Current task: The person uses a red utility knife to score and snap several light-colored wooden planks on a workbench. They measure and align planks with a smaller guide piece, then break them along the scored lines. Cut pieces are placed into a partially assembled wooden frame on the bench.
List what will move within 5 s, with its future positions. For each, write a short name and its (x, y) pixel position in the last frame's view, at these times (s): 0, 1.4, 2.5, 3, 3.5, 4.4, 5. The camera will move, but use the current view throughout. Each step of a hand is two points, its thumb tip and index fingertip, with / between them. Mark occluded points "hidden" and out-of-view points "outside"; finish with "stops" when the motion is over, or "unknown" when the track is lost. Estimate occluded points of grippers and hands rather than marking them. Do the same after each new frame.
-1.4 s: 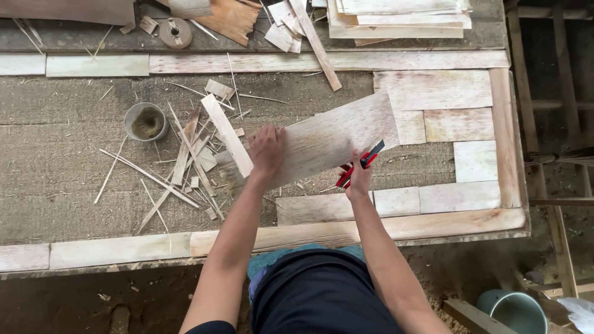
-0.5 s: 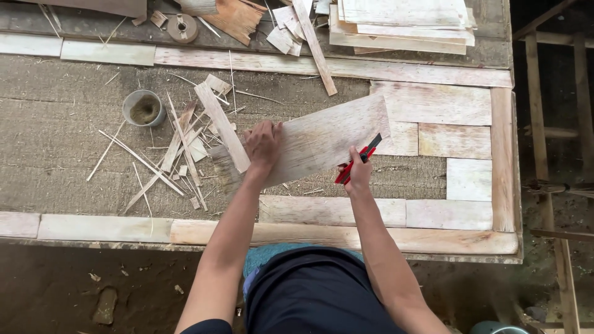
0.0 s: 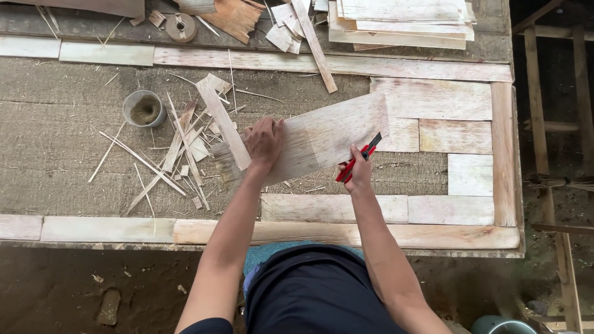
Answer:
red utility knife: (358, 159) (352, 161) (326, 168) (363, 147) (300, 158) (309, 150) (291, 142)
wide pale wooden plank: (309, 141) (311, 147) (303, 150) (337, 104) (314, 122) (290, 146) (289, 148)
left hand: (284, 121)/(276, 130) (289, 124)/(282, 133) (278, 125)/(287, 134) (259, 109)/(266, 97) (260, 98)/(286, 95) (237, 137)/(226, 123) (254, 139)/(254, 127)
right hand: (353, 145)/(353, 151) (345, 144)/(343, 149) (317, 146)/(314, 160) (347, 131)/(354, 138) (294, 153)/(295, 130) (301, 163)/(306, 160) (287, 152)/(293, 145)

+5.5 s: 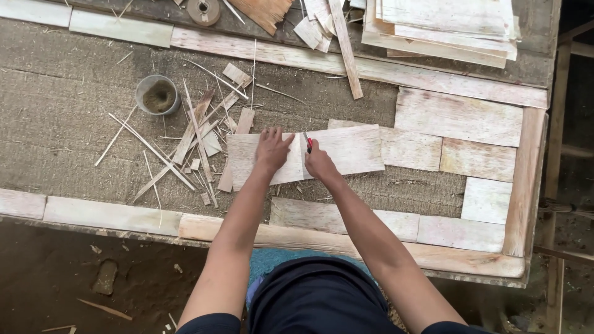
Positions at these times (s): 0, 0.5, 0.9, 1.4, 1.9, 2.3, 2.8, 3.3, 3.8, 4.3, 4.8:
red utility knife: (309, 145) (305, 143) (305, 141) (306, 150) (308, 158) (310, 167) (310, 177) (313, 185) (314, 188) (324, 195) (361, 190)
wide pale wooden plank: (305, 156) (305, 153) (305, 151) (307, 153) (305, 152) (306, 152) (303, 152) (304, 152) (305, 154) (302, 157) (322, 146)
left hand: (290, 151)/(294, 137) (292, 151)/(293, 137) (291, 150)/(293, 136) (291, 150)/(292, 137) (290, 150)/(292, 137) (290, 149)/(293, 136) (289, 149)/(292, 137) (288, 151)/(291, 138) (288, 151)/(290, 138) (290, 145)/(282, 145) (294, 137)/(289, 145)
right hand: (305, 153)/(312, 143) (302, 150)/(308, 138) (302, 150)/(307, 137) (303, 159)/(307, 149) (305, 168)/(309, 158) (307, 177)/(311, 166) (307, 186)/(311, 176) (311, 196)/(313, 188) (313, 199)/(314, 191) (320, 208)/(324, 205) (349, 173)/(353, 177)

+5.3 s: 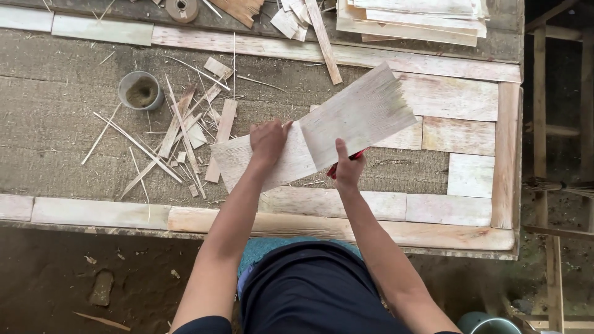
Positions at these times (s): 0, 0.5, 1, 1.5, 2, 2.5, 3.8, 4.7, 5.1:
red utility knife: (345, 163) (332, 176) (366, 163) (332, 145) (295, 164) (309, 155) (291, 147) (304, 164) (304, 145)
wide pale wooden plank: (311, 132) (301, 148) (259, 158) (244, 172) (245, 177) (259, 138) (252, 129) (253, 131) (256, 132)
pale plank piece with jagged end: hidden hidden (375, 116) (328, 103) (243, 91) stops
left hand: (294, 123)/(281, 136) (293, 112)/(291, 128) (296, 129)/(284, 140) (272, 147)/(271, 149) (273, 152)/(268, 147) (264, 132)/(271, 118) (286, 147)/(283, 121) (288, 150)/(283, 122) (222, 138)/(215, 129)
right hand: (339, 139)/(341, 152) (341, 141)/(332, 142) (358, 136)/(369, 145) (324, 114)/(330, 124) (276, 162)/(283, 160) (299, 139)/(297, 147) (285, 155)/(293, 158) (295, 172)/(299, 176) (295, 151)/(298, 148)

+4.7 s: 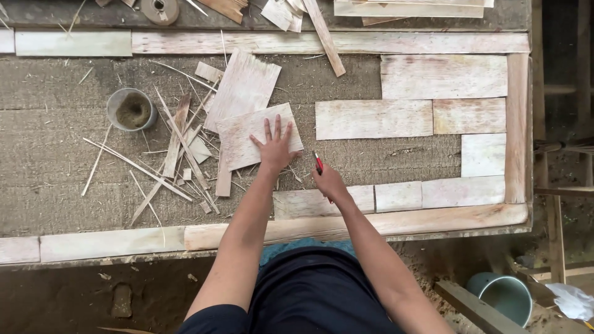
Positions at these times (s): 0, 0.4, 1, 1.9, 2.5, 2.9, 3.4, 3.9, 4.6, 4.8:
red utility knife: (318, 165) (315, 145) (323, 158) (333, 185) (349, 184) (384, 181) (447, 180) (468, 173) stops
wide pale wooden plank: (261, 136) (263, 137) (273, 145) (273, 174) (294, 164) (328, 162) (398, 156) (422, 157) stops
left hand: (300, 153)/(291, 123) (229, 148)/(220, 139) (245, 163)/(233, 156) (238, 192)/(233, 178) (254, 180)/(252, 165) (287, 176)/(285, 166) (359, 164)/(357, 150) (386, 166)/(383, 154) (389, 166)/(388, 154) (390, 166)/(390, 154)
right hand: (310, 174)/(314, 177) (307, 151)/(309, 148) (309, 156)/(316, 156) (315, 184)/(321, 181) (334, 183)/(340, 175) (370, 179)/(375, 172) (435, 180)/(438, 173) (457, 175)/(459, 168) stops

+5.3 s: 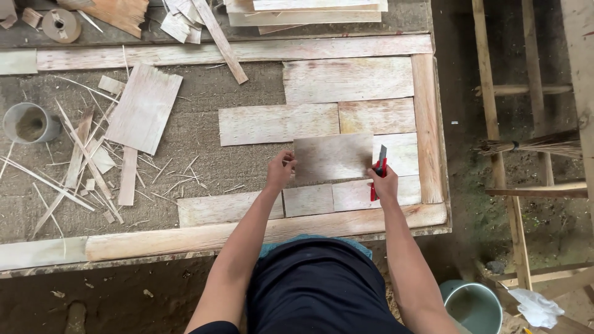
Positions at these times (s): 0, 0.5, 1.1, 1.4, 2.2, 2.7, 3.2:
red utility knife: (379, 172) (354, 167) (309, 180) (264, 183) (240, 172) (238, 171) (232, 170)
wide pale wooden plank: (333, 157) (302, 161) (266, 132) (221, 137) (193, 167) (191, 165) (186, 167)
narrow wooden guide strip: (128, 175) (128, 175) (128, 175) (128, 175) (127, 160) (101, 187) (88, 107)
left hand: (295, 161)/(294, 157) (241, 142)/(250, 144) (241, 159)/(228, 153) (236, 180)/(226, 171) (137, 177)/(120, 167) (106, 209)/(113, 208) (107, 136)/(99, 137)
right hand: (368, 170)/(372, 166) (341, 165)/(346, 161) (297, 170)/(301, 169) (248, 171)/(258, 169) (227, 166)/(235, 161) (226, 165)/(235, 161) (219, 165)/(226, 163)

